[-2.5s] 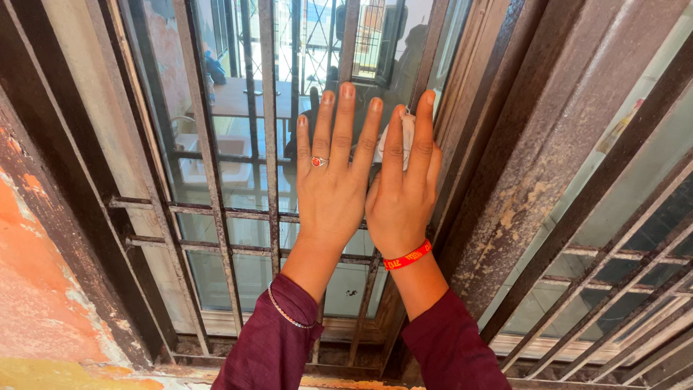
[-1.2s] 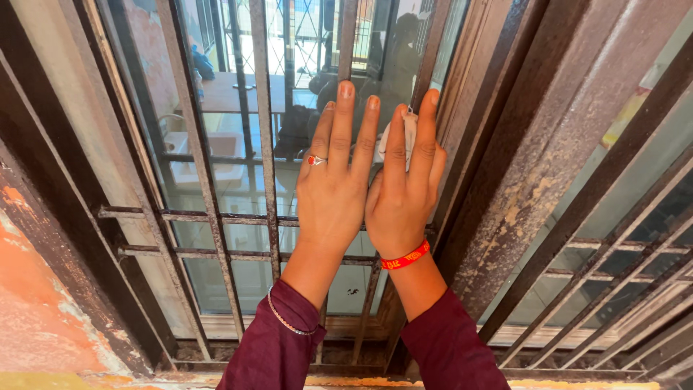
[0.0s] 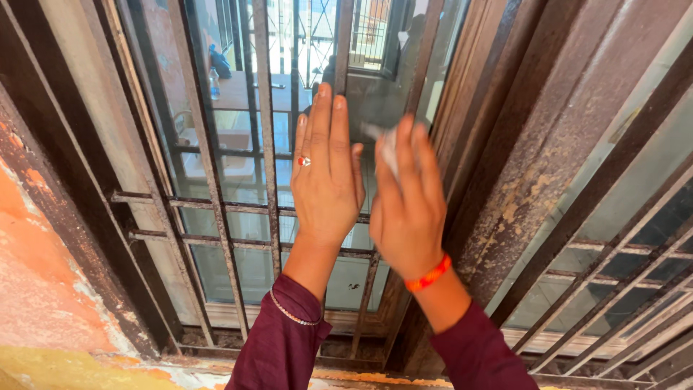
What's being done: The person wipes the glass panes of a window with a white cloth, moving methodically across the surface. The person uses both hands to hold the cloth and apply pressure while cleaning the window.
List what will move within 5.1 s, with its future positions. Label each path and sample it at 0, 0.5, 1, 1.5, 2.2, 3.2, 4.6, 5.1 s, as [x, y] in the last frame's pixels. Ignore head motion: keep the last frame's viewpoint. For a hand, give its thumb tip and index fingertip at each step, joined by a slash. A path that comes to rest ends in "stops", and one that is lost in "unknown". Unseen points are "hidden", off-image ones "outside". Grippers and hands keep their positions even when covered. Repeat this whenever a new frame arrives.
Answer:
white cloth: [388, 149] [398, 98] [420, 20] [414, 150] [413, 125] [423, 59] [439, 103] [389, 218]
left hand: [354, 141]/[336, 98] [366, 157]/[345, 110] [372, 164]/[355, 117] [392, 205]/[396, 153] [381, 128]/[376, 109] [406, 113]/[438, 47] [411, 150]/[395, 90] [376, 234]/[375, 198]
right hand: [390, 172]/[380, 135] [393, 134]/[393, 87] [426, 80]/[415, 7] [400, 216]/[482, 136] [467, 130]/[502, 89] [471, 130]/[500, 93] [455, 150]/[509, 111] [456, 145]/[493, 105]

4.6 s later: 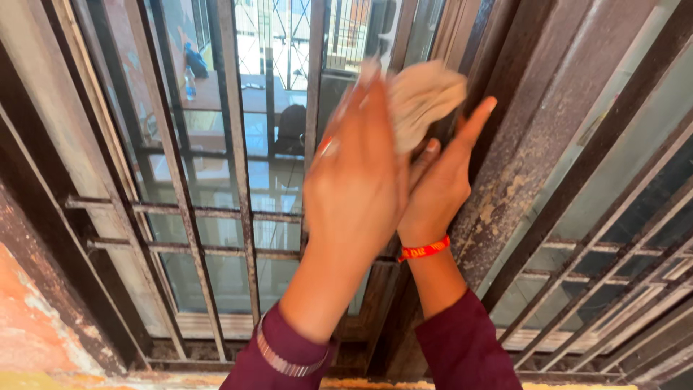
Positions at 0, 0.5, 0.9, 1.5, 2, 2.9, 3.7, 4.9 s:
white cloth: [417, 100] [369, 219] [341, 79] [258, 146] [273, 189] [232, 203] [171, 180] [166, 168]
left hand: [390, 148]/[372, 86] [356, 235]/[354, 199] [311, 125]/[289, 57] [251, 177]/[229, 152] [252, 216]/[229, 171] [243, 217]/[220, 199] [190, 188]/[141, 159] [180, 195]/[142, 159]
right hand: [435, 149]/[487, 110] [436, 144]/[472, 103] [436, 149]/[472, 100] [436, 145]/[469, 105] [438, 146]/[469, 106] [437, 147]/[469, 108] [437, 143]/[465, 106] [436, 149]/[465, 102]

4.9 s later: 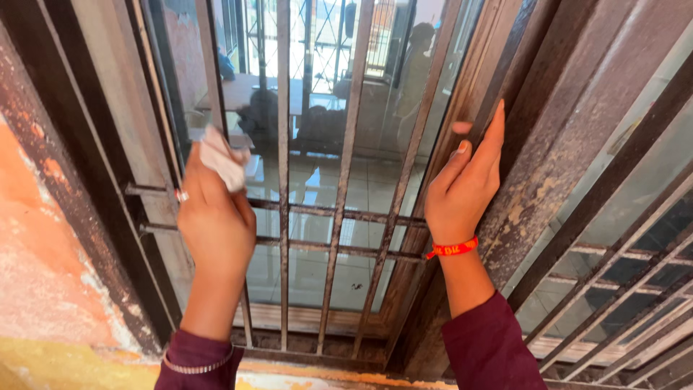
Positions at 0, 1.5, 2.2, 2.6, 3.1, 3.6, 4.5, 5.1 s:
white cloth: [222, 158] [164, 169] [168, 124] [184, 235] [166, 142] [140, 87] [168, 205] [182, 212]
left hand: [232, 183]/[204, 149] [181, 186]/[156, 161] [181, 160]/[155, 104] [186, 242]/[153, 206] [176, 168]/[141, 123] [144, 124]/[108, 68] [175, 235]/[151, 177] [196, 232]/[159, 195]

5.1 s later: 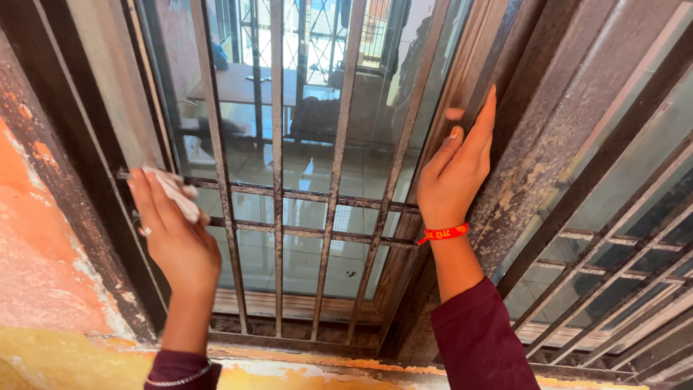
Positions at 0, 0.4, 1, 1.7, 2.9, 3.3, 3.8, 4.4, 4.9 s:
white cloth: [175, 195] [122, 199] [165, 221] [238, 166] [282, 291] [348, 142] [330, 275] [399, 181] [387, 189]
left hand: [190, 216]/[152, 177] [143, 222]/[91, 178] [191, 256]/[177, 226] [237, 184]/[210, 135] [289, 310]/[295, 279] [348, 189]/[355, 138] [328, 296]/[347, 262] [397, 206]/[410, 170] [395, 224]/[400, 183]

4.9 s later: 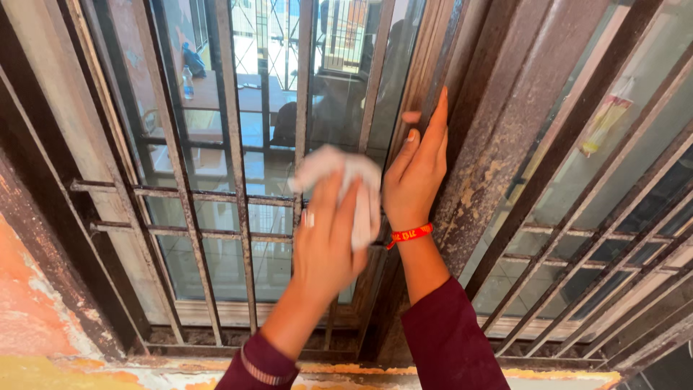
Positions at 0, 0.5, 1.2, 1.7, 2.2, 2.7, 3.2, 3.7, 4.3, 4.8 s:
white cloth: [342, 190] [348, 204] [381, 117] [362, 214] [397, 76] [363, 208] [372, 173] [351, 231] [316, 205] [315, 295]
left hand: [353, 224]/[353, 183] [353, 218]/[354, 187] [394, 126]/[376, 79] [345, 215]/[339, 192] [387, 89]/[362, 45] [346, 208]/[335, 171] [370, 171]/[366, 118] [346, 229]/[337, 177] [306, 209]/[289, 161] [307, 289]/[304, 262]

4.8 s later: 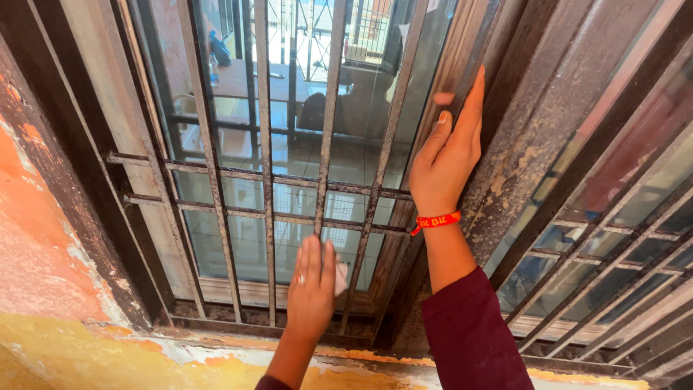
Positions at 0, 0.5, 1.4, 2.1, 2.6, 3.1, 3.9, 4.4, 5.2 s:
white cloth: [336, 276] [381, 217] [382, 269] [410, 214] [368, 141] [367, 251] [367, 186] [326, 252] [318, 229]
left hand: [327, 270]/[326, 243] [372, 215]/[365, 175] [340, 264]/[391, 230] [340, 131]/[316, 100] [341, 130]/[330, 112] [337, 137]/[330, 118] [333, 139]/[327, 118] [313, 134]/[339, 127] [311, 124]/[348, 116]
right hand: [453, 117]/[484, 77] [454, 119]/[485, 77] [380, 279]/[387, 239] [414, 232]/[419, 197] [385, 166]/[374, 128] [353, 258]/[357, 243] [379, 210]/[389, 182] [332, 264]/[318, 240] [307, 261]/[287, 239]

